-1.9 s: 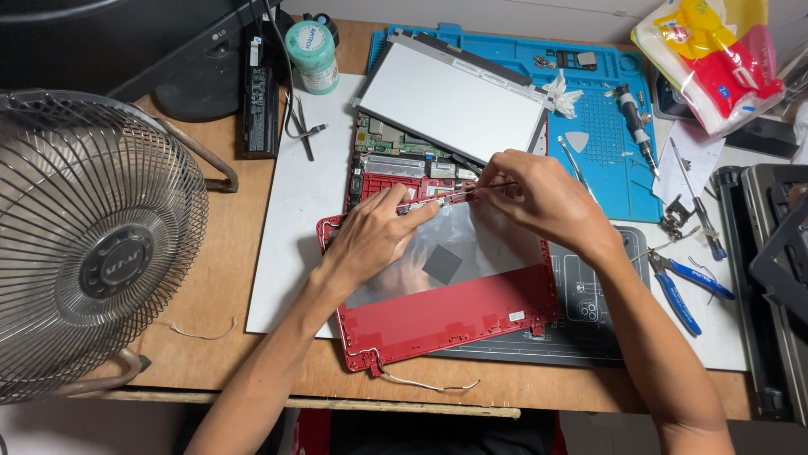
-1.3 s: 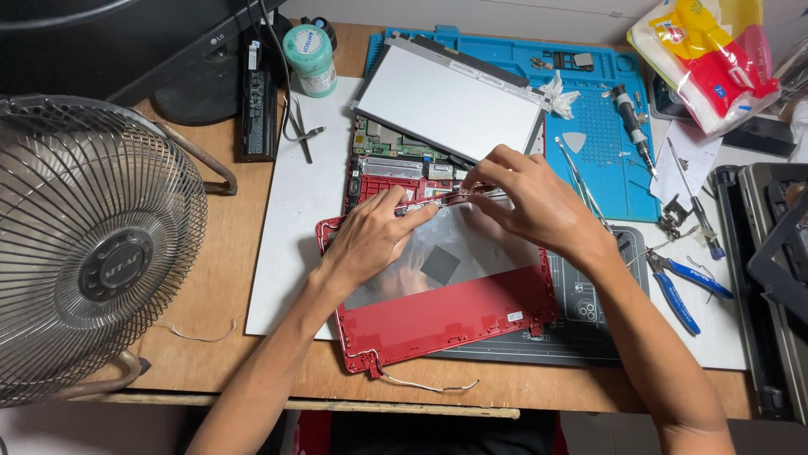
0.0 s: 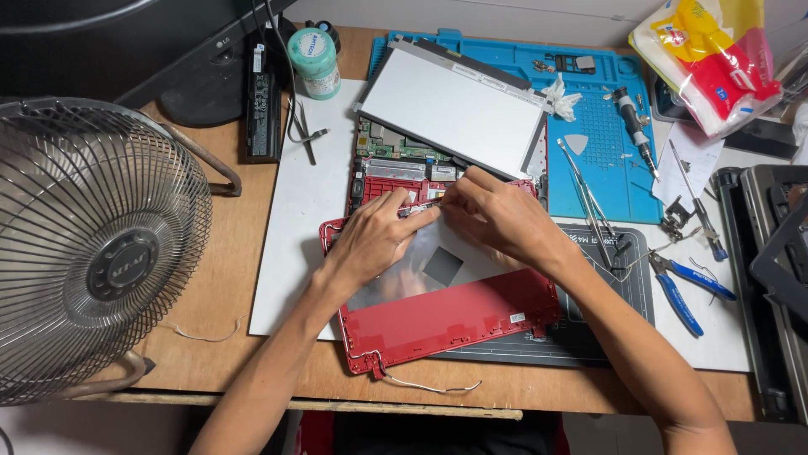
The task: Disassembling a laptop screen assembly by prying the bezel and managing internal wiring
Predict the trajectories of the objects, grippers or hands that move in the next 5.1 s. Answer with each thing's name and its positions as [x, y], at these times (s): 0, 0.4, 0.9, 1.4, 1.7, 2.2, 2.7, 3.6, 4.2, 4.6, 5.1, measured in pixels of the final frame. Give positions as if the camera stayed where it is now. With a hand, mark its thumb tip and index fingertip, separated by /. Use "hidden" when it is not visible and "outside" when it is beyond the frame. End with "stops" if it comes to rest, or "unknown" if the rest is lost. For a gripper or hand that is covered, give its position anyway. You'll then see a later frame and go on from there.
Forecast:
left hand: [416, 219]/[433, 216] [415, 220]/[436, 216] [415, 219]/[443, 207] [417, 220]/[440, 221] [417, 220]/[439, 222] [417, 221]/[441, 220] [415, 222]/[444, 215] [440, 201]/[450, 203] [445, 204]/[443, 204] [451, 209]/[444, 204] [452, 206]/[444, 205]
right hand: [453, 216]/[451, 203] [467, 222]/[460, 214] [479, 210]/[479, 201] [489, 219]/[490, 207] [486, 216]/[489, 203] [488, 222]/[485, 191] [476, 207]/[475, 192] [478, 202]/[475, 194] [475, 198]/[480, 193] [479, 208]/[479, 208] [476, 211]/[474, 200]

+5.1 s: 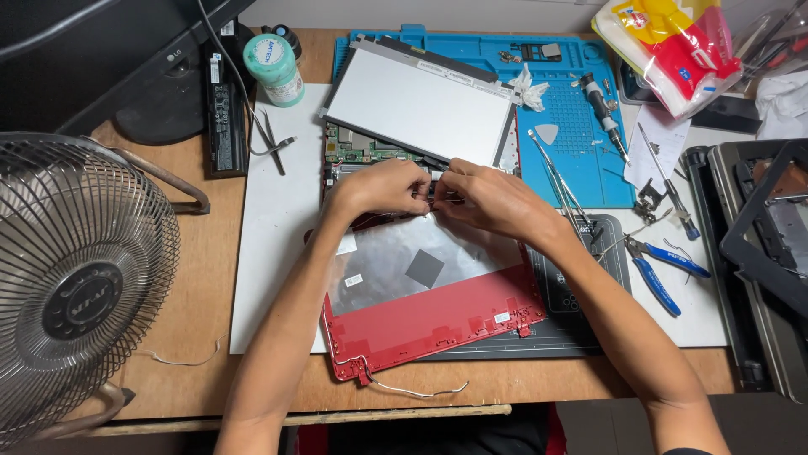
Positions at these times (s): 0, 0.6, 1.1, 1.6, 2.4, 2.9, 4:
left hand: [425, 208]/[416, 207] [423, 211]/[418, 206] [424, 207]/[419, 204] [436, 202]/[420, 203] [442, 200]/[433, 200] [446, 199]/[434, 199] [456, 198]/[440, 198]
right hand: [448, 213]/[444, 201] [454, 199]/[455, 194] [465, 207]/[460, 207] [461, 199]/[462, 195] [486, 208]/[484, 213] [478, 192]/[481, 196] [479, 197]/[484, 201]

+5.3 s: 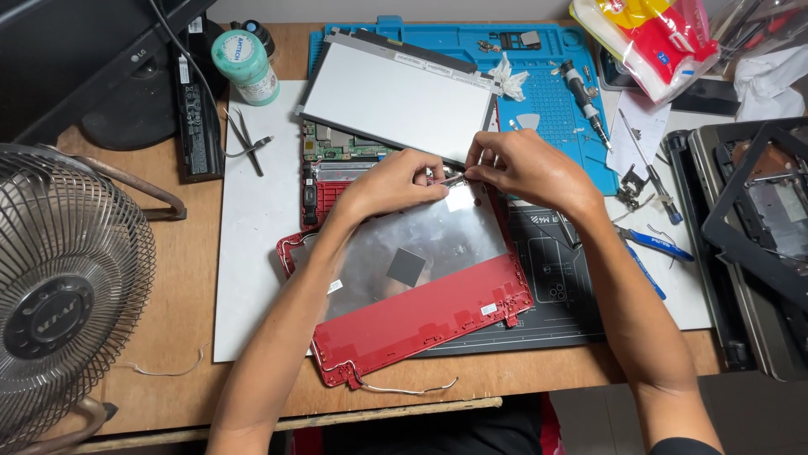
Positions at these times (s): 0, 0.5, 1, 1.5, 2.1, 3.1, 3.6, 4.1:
red laptop screen back cover with silver foil lining: [407, 270] [405, 272] [402, 272] [401, 272] [401, 271] [421, 262] stops
left hand: [443, 194]/[438, 193] [449, 190]/[439, 189] [455, 183]/[440, 185] [455, 186]/[438, 185] [458, 179]/[461, 181] [436, 148]/[441, 148] [420, 131]/[437, 140] [434, 144]/[440, 143]
right hand: [470, 177]/[470, 174] [473, 182]/[476, 178] [473, 190]/[475, 189] [461, 183]/[468, 177] [483, 192]/[471, 162] [476, 162]/[469, 142] [469, 165]/[460, 150] [465, 166]/[456, 152]

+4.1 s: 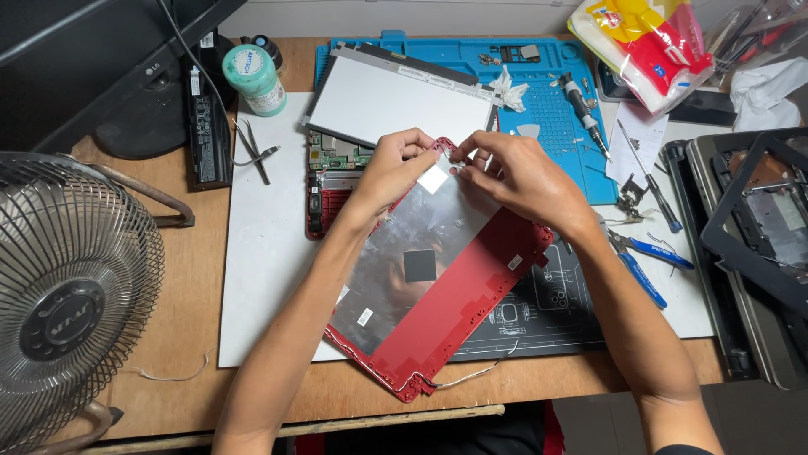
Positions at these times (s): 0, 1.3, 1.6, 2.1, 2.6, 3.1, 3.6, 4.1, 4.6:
right hand: [465, 175]/[456, 161] [456, 170]/[448, 155] [453, 168]/[449, 155] [451, 167]/[447, 156] [452, 167]/[448, 156] [454, 166]/[450, 155] [455, 163]/[454, 153] stops

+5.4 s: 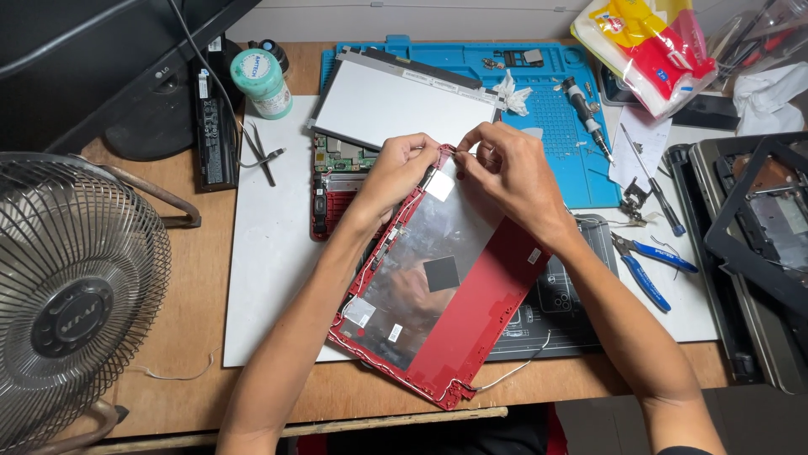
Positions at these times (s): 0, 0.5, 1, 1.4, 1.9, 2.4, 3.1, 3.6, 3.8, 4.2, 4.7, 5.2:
red laptop screen back cover with silver foil lining: [442, 274] [442, 275] [443, 276] [445, 277] [441, 279] [440, 282] [439, 283] [439, 284] [437, 284] [438, 285] stops
right hand: [458, 158]/[460, 156] [461, 163]/[466, 161] [459, 163]/[455, 159] [464, 156]/[459, 150] [464, 166]/[456, 155] [468, 178]/[455, 168] [469, 160]/[469, 154] [463, 182]/[458, 177] [463, 177]/[462, 173] [464, 167]/[467, 163] [462, 168]/[464, 167] [456, 172]/[460, 172]

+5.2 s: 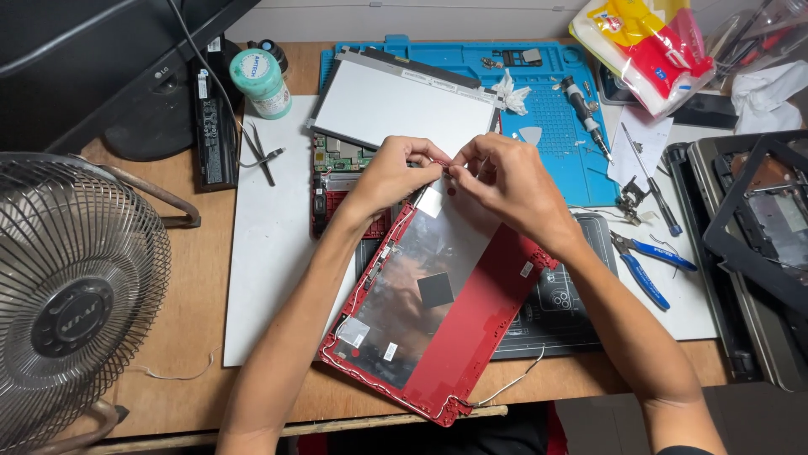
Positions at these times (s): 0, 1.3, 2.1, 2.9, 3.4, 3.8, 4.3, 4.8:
red laptop screen back cover with silver foil lining: [436, 291] [435, 287] [452, 267] [460, 264] [457, 274] [462, 283] stops
left hand: [435, 170]/[450, 159] [437, 167]/[451, 159] [422, 149]/[436, 138] [380, 175]/[391, 163] [351, 226]/[355, 213] [361, 237]/[369, 220] [367, 236]/[380, 219] [366, 232]/[377, 220]
right hand: [455, 172]/[459, 171] [460, 169]/[464, 166] [467, 157]/[466, 143] [496, 168]/[499, 161] [457, 211]/[445, 199] [399, 230]/[392, 208] [391, 221]/[388, 213] [394, 231]/[392, 223]

